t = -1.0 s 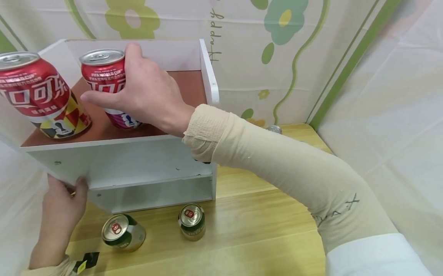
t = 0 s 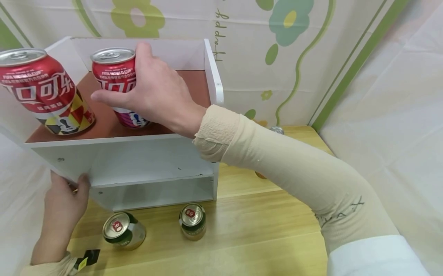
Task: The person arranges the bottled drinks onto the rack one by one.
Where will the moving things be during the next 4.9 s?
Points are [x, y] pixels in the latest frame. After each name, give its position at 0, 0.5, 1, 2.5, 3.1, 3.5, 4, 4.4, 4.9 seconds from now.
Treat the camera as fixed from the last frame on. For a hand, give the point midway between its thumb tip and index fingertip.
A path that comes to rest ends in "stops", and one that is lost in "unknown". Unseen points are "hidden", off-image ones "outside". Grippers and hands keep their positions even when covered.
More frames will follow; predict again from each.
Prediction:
right hand: [109, 76] [109, 77] [116, 76] [194, 114] [250, 127] [272, 132] [297, 126] [306, 125] [316, 125]

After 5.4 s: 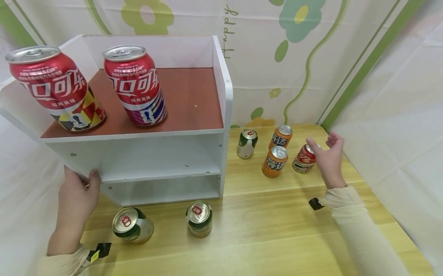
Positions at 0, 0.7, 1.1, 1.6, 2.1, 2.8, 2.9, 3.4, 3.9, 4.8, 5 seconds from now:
red Coca-Cola can with blue stripes: [305, 159] [308, 158] [308, 157] [308, 157] [309, 158] [309, 158] [309, 158] [309, 160] [310, 162] [314, 170] [313, 172]
right hand: [323, 135] [314, 146] [313, 147] [312, 147] [313, 147] [311, 148] [311, 148] [311, 151] [310, 153] [311, 162] [310, 164]

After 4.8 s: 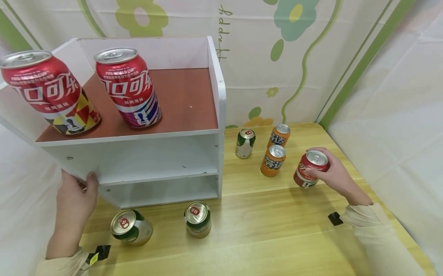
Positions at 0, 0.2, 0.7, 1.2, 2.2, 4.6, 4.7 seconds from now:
red Coca-Cola can with blue stripes: [311, 169] [310, 170] [301, 177] [283, 182] [237, 188] hidden hidden
right hand: [308, 161] [307, 162] [298, 170] [278, 177] [227, 186] unknown

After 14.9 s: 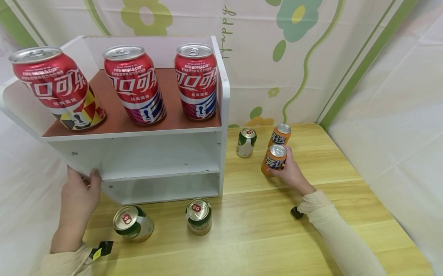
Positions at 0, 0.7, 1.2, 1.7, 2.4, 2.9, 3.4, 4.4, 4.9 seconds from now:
orange Fanta can: [274, 161] [273, 163] [274, 165] [273, 165] [270, 170] [258, 177] [239, 180] [186, 173] [166, 170]
right hand: [275, 158] [275, 161] [275, 161] [273, 162] [268, 168] [254, 174] [234, 179] [182, 169] [161, 167]

